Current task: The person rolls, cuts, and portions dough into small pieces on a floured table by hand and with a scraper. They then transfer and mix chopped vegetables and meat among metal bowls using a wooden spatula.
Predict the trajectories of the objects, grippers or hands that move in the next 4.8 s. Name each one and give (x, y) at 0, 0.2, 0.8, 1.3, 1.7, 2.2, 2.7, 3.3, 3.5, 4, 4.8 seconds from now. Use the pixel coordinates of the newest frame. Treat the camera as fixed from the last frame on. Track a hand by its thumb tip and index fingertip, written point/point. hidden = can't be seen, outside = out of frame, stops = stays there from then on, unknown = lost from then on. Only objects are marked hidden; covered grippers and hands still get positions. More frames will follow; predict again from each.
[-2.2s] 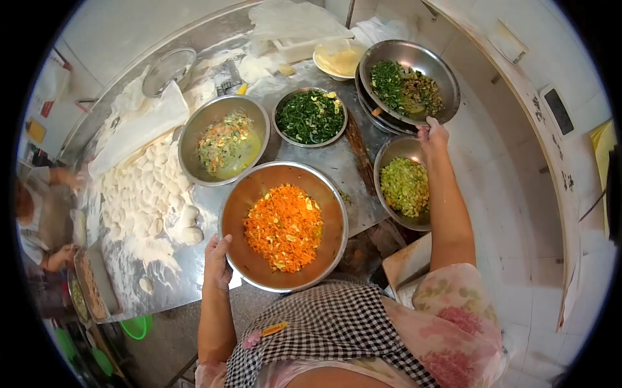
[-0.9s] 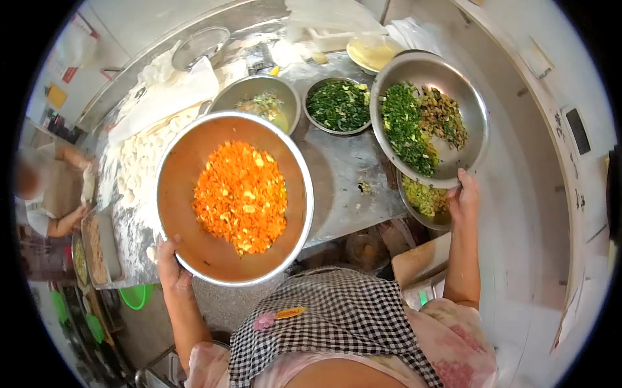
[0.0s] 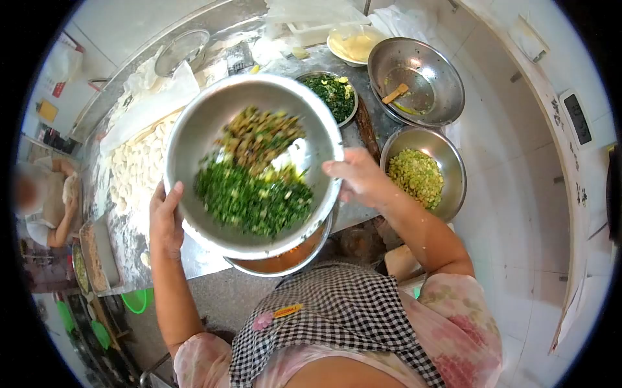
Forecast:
large steel bowl of chopped greens and brown filling: (255, 167) (236, 196) (209, 150) (217, 93) (252, 62) (269, 62) (269, 49) (267, 51) (271, 50) (276, 44) (280, 45)
small light bamboo spatula: (396, 94) (396, 94) (398, 96) (406, 60) (309, 58) (294, 68) (315, 62) (314, 61) (317, 66) (327, 67) (318, 68)
left hand: (175, 186)/(179, 178) (171, 220)/(171, 206) (169, 191)/(162, 179) (176, 121)/(170, 112) (213, 80)/(207, 69) (232, 73)/(225, 66) (232, 64)/(225, 64) (231, 66)/(223, 63) (235, 64)/(227, 63) (241, 59)/(233, 59) (244, 59)/(236, 58)
right hand: (325, 166)/(322, 173) (319, 156)/(314, 161) (392, 96)/(398, 97) (429, 86)/(424, 75) (352, 55)/(339, 50) (313, 57)/(314, 59) (341, 50)/(334, 54) (345, 59)/(331, 57) (345, 61)/(332, 62) (357, 60)/(344, 59) (346, 61)/(334, 62)

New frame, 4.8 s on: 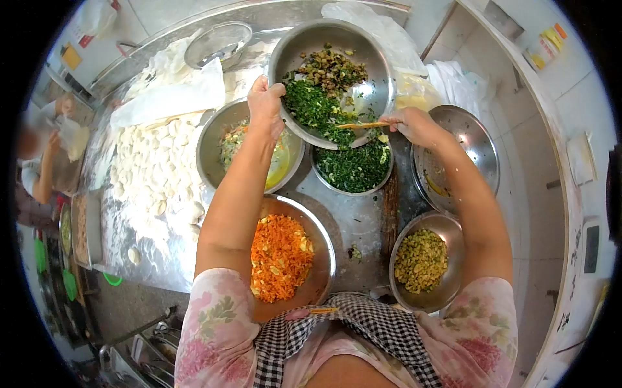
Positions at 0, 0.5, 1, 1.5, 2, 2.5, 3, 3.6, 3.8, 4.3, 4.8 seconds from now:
small light bamboo spatula: (365, 125) (372, 112) (363, 120) (368, 119) (382, 131) (390, 120) (376, 141) (368, 131) (378, 137) (363, 122) (360, 127)
right hand: (398, 125)/(384, 121) (412, 118)/(399, 110) (395, 117)/(389, 114) (410, 119)/(393, 114) (421, 133)/(406, 127) (417, 135)/(407, 126) (415, 148)/(402, 139) (405, 131)/(398, 129) (420, 134)/(407, 131) (403, 123)/(395, 120) (396, 124)/(385, 122)

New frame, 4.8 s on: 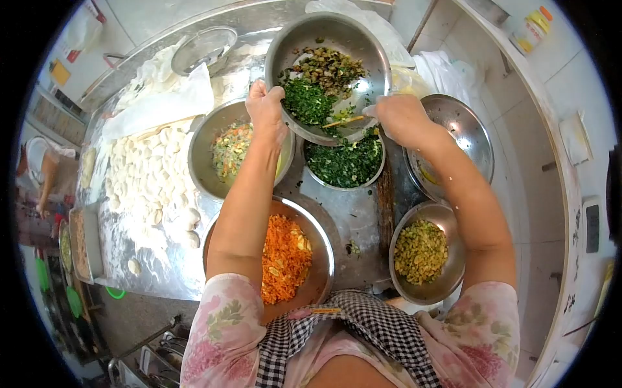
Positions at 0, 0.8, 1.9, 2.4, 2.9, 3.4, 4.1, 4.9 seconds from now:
large steel bowl of chopped greens and brown filling: (328, 80) (316, 71) (306, 71) (298, 73) (344, 78) (444, 133) (319, 59) (317, 54)
small light bamboo spatula: (348, 121) (402, 121) (384, 145) (380, 142) (444, 144) (505, 200) (489, 196) (487, 220)
left hand: (282, 91)/(271, 92) (269, 89)/(261, 85) (261, 89)/(251, 85) (255, 94)/(245, 85) (294, 95)/(285, 84) (415, 128)/(410, 112) (279, 83)/(270, 82) (275, 73)/(269, 78)
right hand: (384, 116)/(373, 114) (422, 143)/(414, 129) (415, 170)/(405, 154) (415, 173)/(404, 154) (454, 188)/(455, 168) (498, 234)/(503, 218) (485, 229)/(488, 214) (481, 248)/(485, 234)

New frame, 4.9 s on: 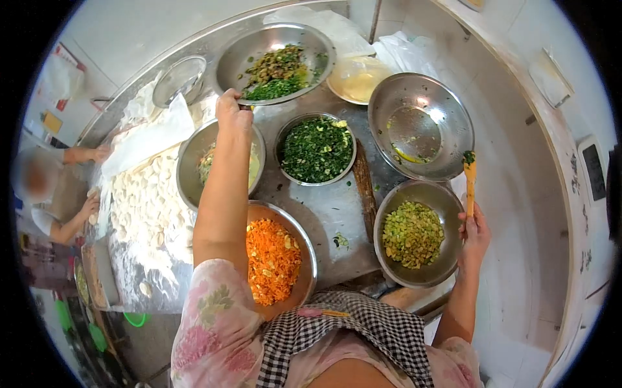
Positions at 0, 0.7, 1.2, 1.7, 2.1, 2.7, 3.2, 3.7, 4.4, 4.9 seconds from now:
large steel bowl of chopped greens and brown filling: (274, 64) (212, 159) (214, 164) stops
small light bamboo spatula: (470, 186) (450, 171) (386, 167) (316, 192) (297, 198) (270, 208) (271, 190) (245, 201) (233, 222) (225, 230)
long dark wooden paddle: (365, 189) (365, 189) (365, 189) (365, 189) (359, 160) (311, 195) (301, 179) (362, 192) (364, 166) (364, 166)
left hand: (236, 91)/(232, 96) (178, 196)/(174, 197) (172, 192)/(167, 189) (326, 199)/(337, 202) (301, 192)/(311, 208) (276, 199)/(287, 216) (268, 200)/(259, 200) (244, 225)/(244, 230) (235, 247)/(238, 250) (229, 259)/(233, 259)
right hand: (469, 216)/(472, 202) (452, 203)/(454, 188) (399, 202)/(395, 184) (330, 217)/(323, 209) (361, 187)/(369, 173) (336, 223)/(336, 187) (333, 202)/(329, 169) (361, 177)/(376, 161) (348, 185)/(350, 184) (287, 200)/(279, 192)

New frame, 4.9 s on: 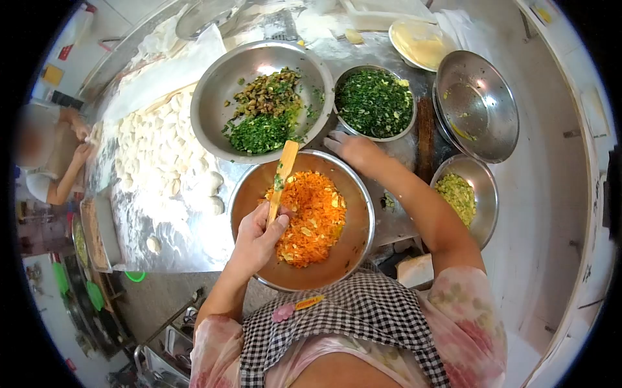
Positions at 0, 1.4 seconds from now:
small light bamboo spatula: (281, 180) (400, 107)
left hand: (285, 216)/(287, 216) (408, 146)/(406, 131)
right hand: (340, 152)/(331, 142) (410, 150)/(430, 134)

